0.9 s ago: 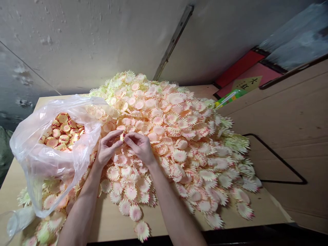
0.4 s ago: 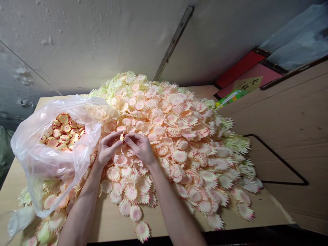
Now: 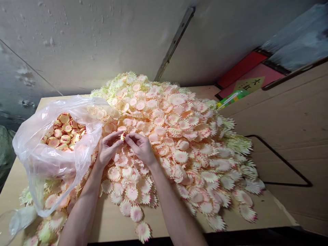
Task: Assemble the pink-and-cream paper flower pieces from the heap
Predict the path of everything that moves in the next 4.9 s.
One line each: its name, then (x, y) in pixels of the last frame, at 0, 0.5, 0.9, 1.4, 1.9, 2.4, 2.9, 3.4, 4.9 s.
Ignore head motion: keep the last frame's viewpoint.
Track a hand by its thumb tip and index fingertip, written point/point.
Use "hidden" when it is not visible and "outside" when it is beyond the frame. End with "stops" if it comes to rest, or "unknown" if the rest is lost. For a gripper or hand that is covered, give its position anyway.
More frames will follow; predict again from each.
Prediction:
small stack of pink-and-cream paper flowers: (122, 137) (122, 137) (123, 138) (122, 140) (115, 134) (114, 139) (113, 139) (109, 137) hidden
pink-and-cream paper flower piece: hidden hidden hidden hidden (134, 139) (126, 134) (131, 133) hidden hidden
left hand: (123, 141)/(123, 133) (123, 140)/(123, 131) (125, 141)/(126, 132) (125, 143)/(126, 137) (111, 133)/(111, 129) (121, 139)/(117, 137) (120, 137)/(120, 135) (117, 137)/(115, 135) unknown
right hand: (125, 138)/(124, 139) (125, 137)/(125, 140) (125, 140)/(124, 143) (125, 142)/(126, 147) (135, 139)/(135, 145) (126, 139)/(123, 140) (129, 136)/(132, 132) (141, 134)/(138, 125) (123, 130)/(127, 116)

